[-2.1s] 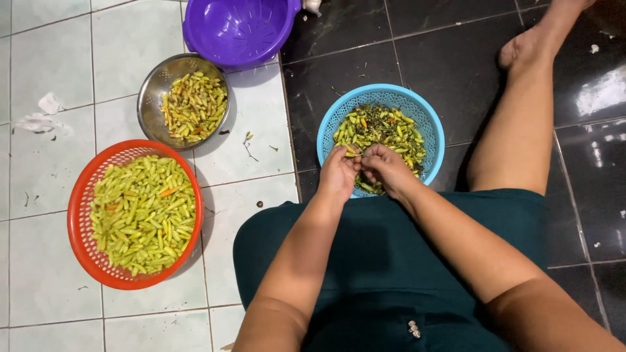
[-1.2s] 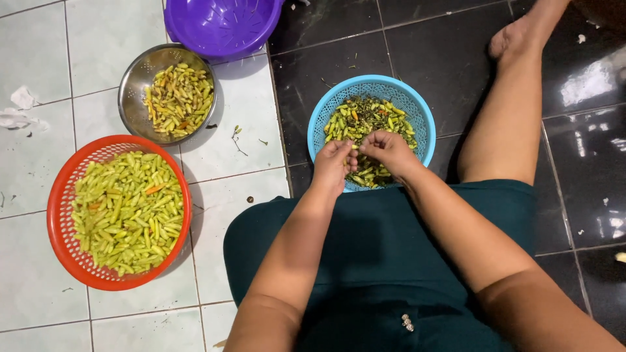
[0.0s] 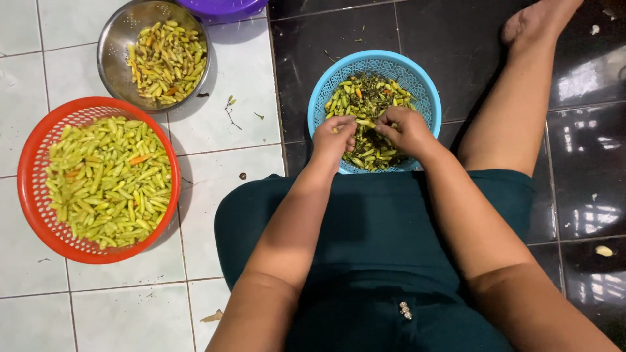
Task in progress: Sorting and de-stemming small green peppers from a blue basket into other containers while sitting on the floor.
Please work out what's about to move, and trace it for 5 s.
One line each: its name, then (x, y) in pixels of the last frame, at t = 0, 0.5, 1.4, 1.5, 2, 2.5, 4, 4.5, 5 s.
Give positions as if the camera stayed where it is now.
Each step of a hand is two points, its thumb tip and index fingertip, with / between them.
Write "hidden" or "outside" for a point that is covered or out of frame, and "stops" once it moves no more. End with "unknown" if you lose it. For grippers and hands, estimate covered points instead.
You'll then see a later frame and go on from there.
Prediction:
handful of small green peppers: hidden hidden (250, 121) (289, 133) (313, 124) (339, 129) (354, 134) (357, 133) (364, 135)
left hand: (352, 125)/(353, 120) (357, 124)/(358, 126) (234, 98)/(243, 94) (279, 107)/(286, 105) (312, 107)/(317, 104) (364, 124)/(359, 115) (370, 137)/(370, 134) (371, 133)/(369, 128) (371, 135)/(371, 137)
right hand: (378, 127)/(383, 127) (378, 129)/(384, 128) (374, 117)/(374, 108) (365, 112)/(361, 98) (355, 103)/(359, 98) (367, 115)/(368, 123) (389, 137)/(391, 131) (378, 133)/(381, 129) (380, 128)/(387, 127)

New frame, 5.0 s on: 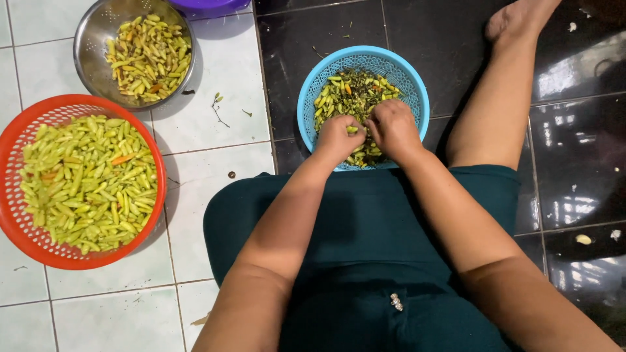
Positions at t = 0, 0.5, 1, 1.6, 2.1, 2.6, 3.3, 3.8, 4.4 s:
handful of small green peppers: (352, 129) (355, 129) (341, 131) (349, 127) (345, 121) (342, 121) (350, 126) (346, 142) (350, 125)
left hand: (359, 129)/(358, 131) (358, 128)/(358, 126) (348, 119)/(352, 118) (364, 131)/(364, 132) (357, 121)/(359, 121) (353, 124)/(359, 118) (368, 129)/(367, 128) (359, 119)/(362, 125) (367, 123)/(368, 123)
right hand: (367, 121)/(375, 121) (370, 125)/(374, 128) (393, 128)/(399, 125) (377, 136)/(382, 133) (389, 114)/(396, 112) (383, 123)/(387, 116) (378, 113)/(380, 112) (385, 136)/(392, 125) (383, 123)/(382, 107)

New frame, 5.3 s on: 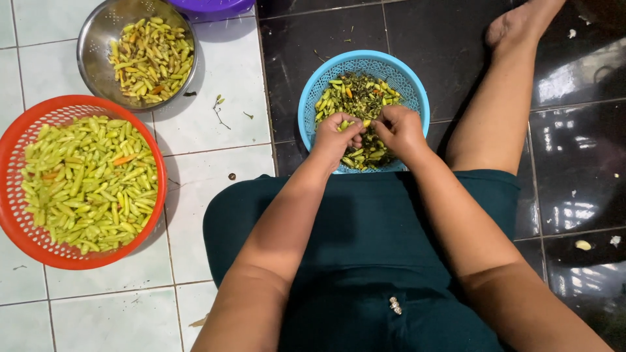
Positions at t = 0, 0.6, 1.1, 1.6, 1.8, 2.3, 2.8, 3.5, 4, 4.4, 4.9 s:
handful of small green peppers: (344, 125) (343, 139) (355, 133) (348, 127) (342, 132) (353, 139) (348, 131) (345, 137) (346, 133) (343, 127) (331, 129)
left hand: (360, 124)/(360, 123) (355, 118)/(361, 114) (373, 135)/(371, 133) (364, 127)/(363, 126) (348, 117)/(348, 115) (371, 132)/(367, 133) (368, 130)/(364, 131) (353, 120)/(354, 116) (363, 128)/(361, 126) (358, 125)/(359, 124) (334, 109)/(331, 109)
right hand: (375, 125)/(379, 127) (382, 150)/(391, 148) (384, 145)/(389, 142) (380, 125)/(387, 123) (379, 148)/(389, 140) (380, 142)/(380, 136) (376, 131)/(380, 131) (379, 134)/(379, 126) (375, 129)/(378, 126) (382, 122)/(385, 120) (378, 140)/(382, 128)

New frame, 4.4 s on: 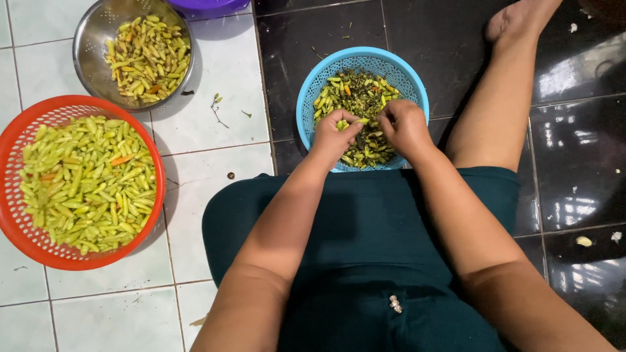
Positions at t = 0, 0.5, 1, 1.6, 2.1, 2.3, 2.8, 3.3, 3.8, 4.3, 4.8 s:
handful of small green peppers: (342, 125) (330, 127) (330, 124) (335, 124) (333, 130) (334, 135) (344, 132) (339, 133) (338, 124) (322, 124) (333, 131)
small green pepper: hidden hidden hidden hidden hidden hidden (372, 127) (351, 114) (355, 113) hidden hidden
left hand: (357, 123)/(358, 122) (333, 107)/(330, 108) (349, 120)/(344, 120) (351, 123)/(352, 121) (336, 111)/(338, 108) (339, 115)/(345, 111) (361, 129)/(361, 130) (353, 117)/(349, 117) (353, 116)/(354, 116) (318, 104)/(321, 105) (331, 106)/(338, 114)
right hand: (381, 119)/(384, 117) (377, 138)/(382, 126) (366, 125)/(372, 125) (366, 125)/(371, 124) (371, 149)/(374, 133) (376, 141)/(375, 133) (383, 120)/(379, 117) (368, 126)/(368, 126) (368, 119)/(373, 121) (359, 128)/(358, 117) (360, 121)/(366, 114)

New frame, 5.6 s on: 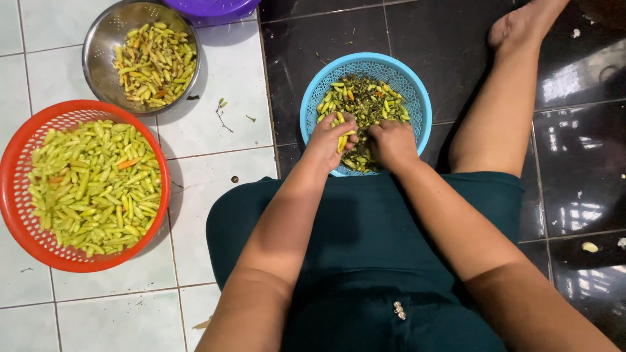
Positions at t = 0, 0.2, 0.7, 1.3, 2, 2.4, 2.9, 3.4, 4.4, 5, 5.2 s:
handful of small green peppers: (341, 137) (341, 136) (343, 141) (348, 142) (344, 139) (341, 141) (346, 143) (349, 136) (334, 129) (86, 138) hidden
left hand: (354, 121)/(349, 117) (354, 125)/(350, 118) (351, 121)/(351, 120) (364, 129)/(361, 130) (355, 125)/(352, 121) (353, 127)/(354, 116) (358, 133)/(361, 129) (368, 140)/(364, 140) (343, 119)/(340, 118) (62, 132)/(64, 126) (16, 163)/(38, 140)
right hand: (372, 143)/(373, 135) (373, 142)/(373, 131) (378, 127)/(380, 121) (369, 127)/(369, 122) (377, 140)/(382, 128) (371, 157)/(377, 154) (383, 139)/(374, 131) (369, 133)/(367, 117) (384, 117)/(385, 103) (390, 119)/(391, 114) (395, 120)/(396, 116)

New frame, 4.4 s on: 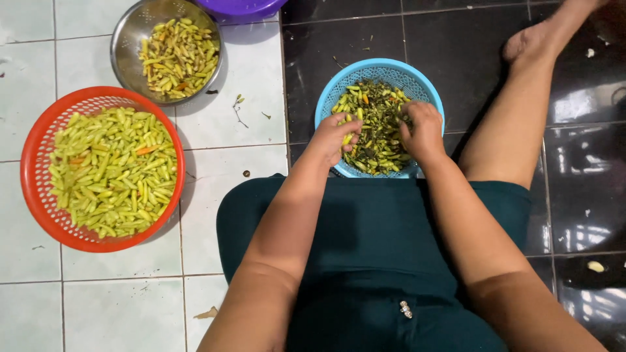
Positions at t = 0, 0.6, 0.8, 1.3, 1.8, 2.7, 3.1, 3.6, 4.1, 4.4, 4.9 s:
handful of small green peppers: (349, 131) (110, 121) hidden hidden hidden hidden hidden hidden hidden hidden hidden
small green pepper: hidden hidden hidden hidden hidden hidden hidden (381, 139) (374, 134) (351, 120) (356, 137)
left hand: (359, 121)/(356, 121) (89, 114)/(91, 108) (45, 139)/(66, 120) (314, 118)/(309, 108) (374, 143)/(373, 132) (264, 88)/(271, 85) (322, 108)/(321, 103) (378, 143)/(378, 137) (371, 139)/(371, 134) (350, 123)/(352, 118) (373, 138)/(372, 131)
right hand: (399, 123)/(401, 109) (404, 125)/(406, 120) (409, 126)/(410, 122) (390, 142)/(394, 135) (386, 130)/(388, 133) (389, 151)/(393, 144) (392, 137)/(394, 132) (387, 133)/(389, 134) (386, 131)/(390, 133) (376, 157)/(379, 144) (384, 134)/(384, 132)

